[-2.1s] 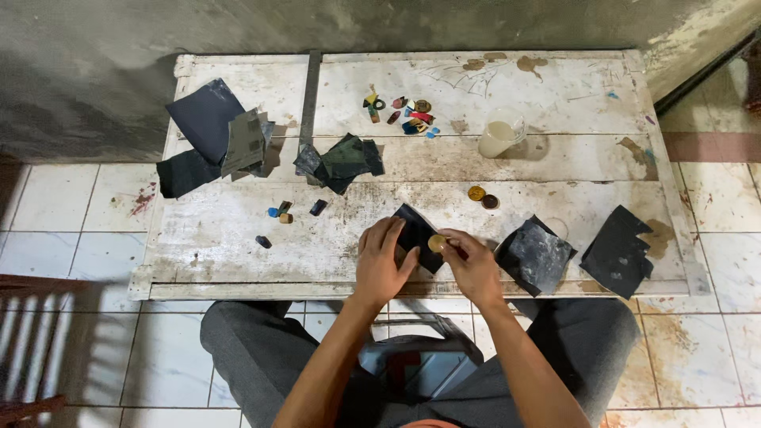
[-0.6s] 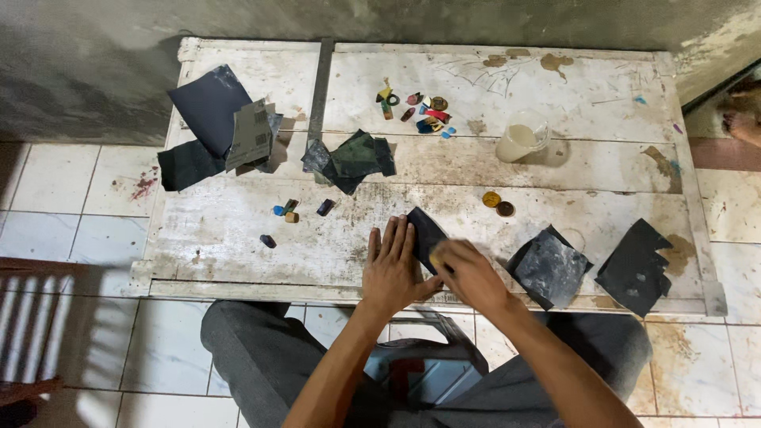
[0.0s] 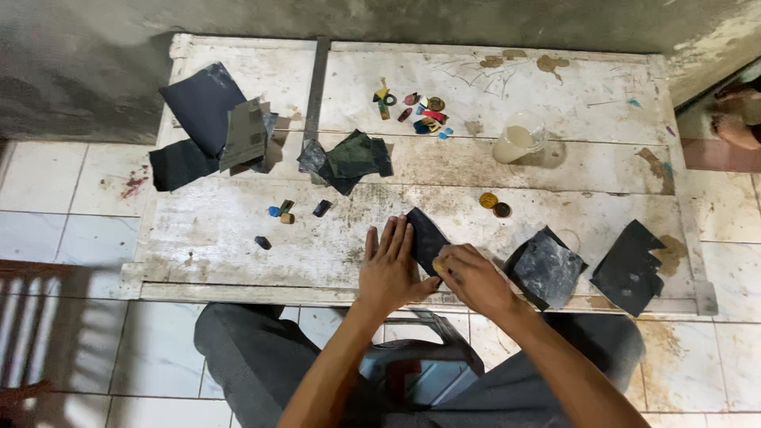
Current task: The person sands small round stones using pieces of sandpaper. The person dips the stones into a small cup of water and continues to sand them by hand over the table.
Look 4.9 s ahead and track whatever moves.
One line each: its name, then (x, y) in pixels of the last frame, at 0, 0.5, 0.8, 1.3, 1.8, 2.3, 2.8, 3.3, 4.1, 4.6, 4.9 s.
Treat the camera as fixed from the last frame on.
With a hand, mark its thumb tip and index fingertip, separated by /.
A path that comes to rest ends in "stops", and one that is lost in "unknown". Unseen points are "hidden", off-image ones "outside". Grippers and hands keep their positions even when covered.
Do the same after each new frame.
round tan stone: (439, 265) (433, 254) (429, 249) (428, 261) (426, 258) (427, 250) (421, 233) (419, 227) (426, 261) (424, 249) (422, 233)
left hand: (438, 284)/(411, 226) (420, 281)/(426, 215) (428, 272)/(411, 224) (427, 280)/(410, 220) stops
right hand: (437, 271)/(439, 269) (432, 262)/(435, 262) (429, 257)/(431, 255) (426, 270)/(426, 267) (424, 267)/(429, 265) (420, 257)/(424, 254) (417, 237)/(420, 236) (416, 231)/(418, 229) (425, 267)/(425, 265) (422, 258)/(423, 253) (421, 238)/(427, 239)

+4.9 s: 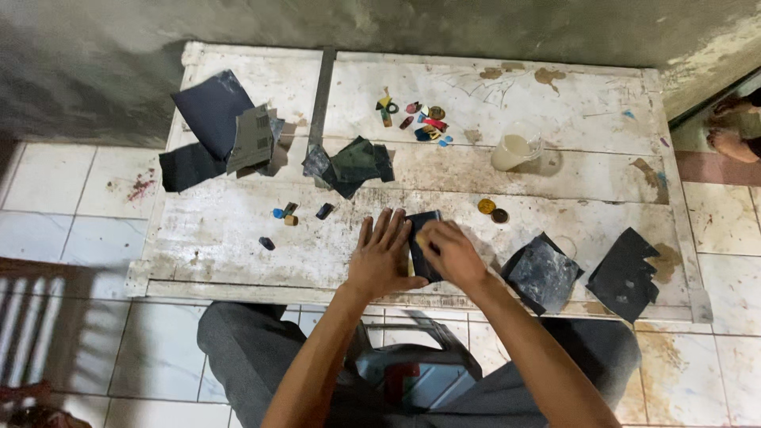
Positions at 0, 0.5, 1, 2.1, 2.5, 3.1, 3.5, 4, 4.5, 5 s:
round tan stone: (422, 238) (425, 244) (427, 260) (429, 268) (426, 249) (427, 250) (425, 231) (427, 246) (429, 268) (430, 270)
right hand: (421, 242)/(427, 243) (423, 252)/(426, 252) (424, 266)/(431, 268) (428, 275)/(430, 275) (423, 256)/(426, 255) (425, 256)/(429, 256) (424, 236)/(429, 236) (426, 252)/(430, 252) (429, 274)/(432, 274) (430, 278)/(434, 279)

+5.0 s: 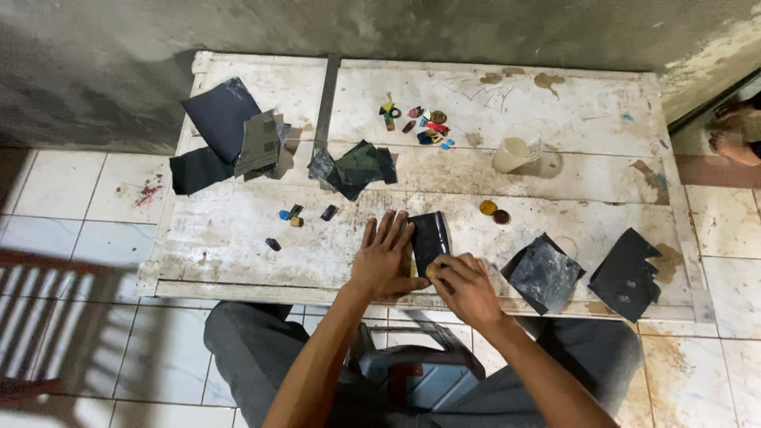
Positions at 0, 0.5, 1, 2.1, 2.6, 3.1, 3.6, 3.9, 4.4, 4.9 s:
round tan stone: (433, 270) (431, 265) (432, 243) (432, 226) (433, 231) (433, 244) (442, 263) (439, 229) (436, 222) (431, 229)
right hand: (433, 278)/(437, 278) (430, 273)/(431, 273) (431, 250)/(435, 249) (430, 230)/(435, 231) (431, 235)/(436, 235) (429, 250)/(434, 251) (439, 269)/(445, 269) (439, 235)/(443, 234) (434, 227)/(441, 229) (431, 235)/(435, 234)

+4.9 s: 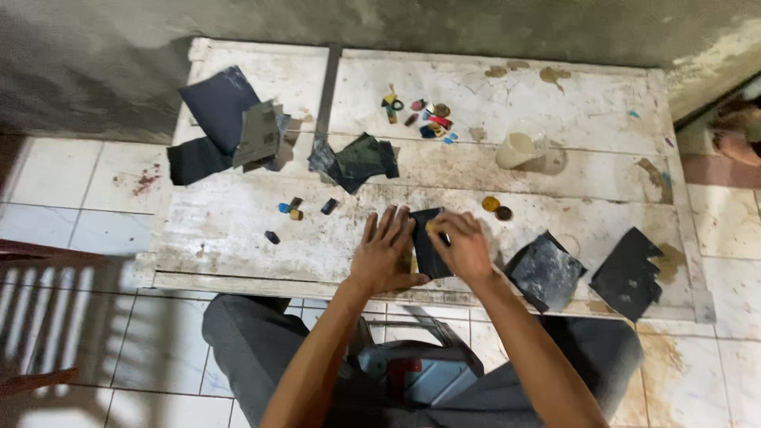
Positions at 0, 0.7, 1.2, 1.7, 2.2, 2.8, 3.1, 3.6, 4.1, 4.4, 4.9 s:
round tan stone: (432, 226) (433, 219) (427, 224) (424, 237) (429, 262) (430, 264) (425, 220) (423, 224) (431, 248) (428, 232) (425, 220)
right hand: (431, 232)/(436, 231) (431, 223)/(436, 220) (426, 228)/(430, 228) (422, 242)/(426, 242) (426, 265)/(432, 267) (430, 271)/(434, 270) (424, 224)/(428, 224) (422, 228)/(428, 230) (428, 254)/(433, 255) (425, 237)/(430, 239) (423, 223)/(427, 224)

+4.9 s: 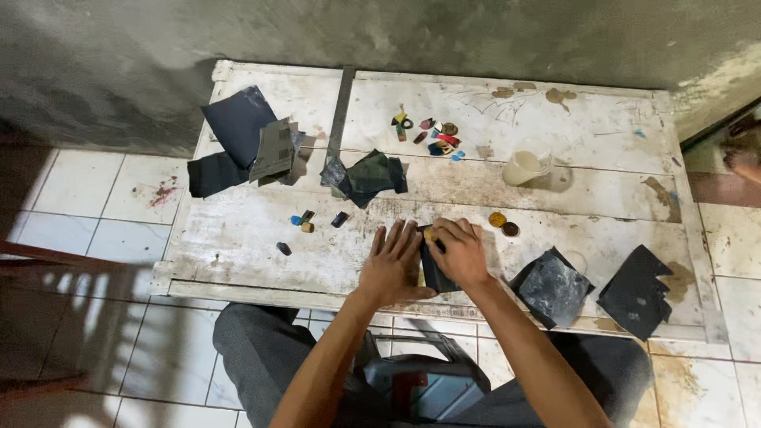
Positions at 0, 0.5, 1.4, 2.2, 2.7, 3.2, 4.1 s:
round tan stone: (430, 234) (434, 244) (437, 268) (437, 271) (440, 276) (440, 258) (435, 254)
right hand: (428, 237)/(433, 238) (430, 246)/(436, 249) (435, 275)/(439, 275) (435, 276)/(440, 277) (438, 282)/(443, 283) (435, 263)/(441, 264) (432, 260)/(437, 261)

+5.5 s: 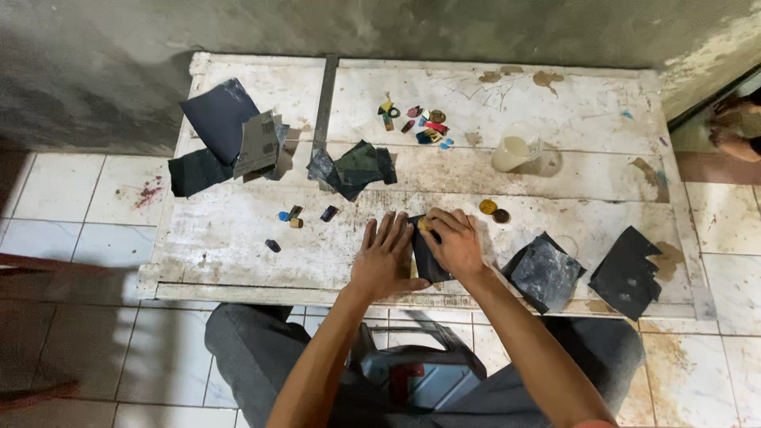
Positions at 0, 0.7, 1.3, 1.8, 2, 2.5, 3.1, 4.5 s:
round tan stone: (424, 224) (427, 262) (428, 267) (431, 264) (429, 255) (432, 271) (432, 262) (442, 266)
right hand: (421, 227)/(426, 226) (422, 268)/(430, 271) (424, 273)/(431, 273) (427, 270)/(433, 271) (429, 263)/(432, 261) (433, 278)/(434, 276) (429, 269)/(433, 267) (440, 271)/(443, 268)

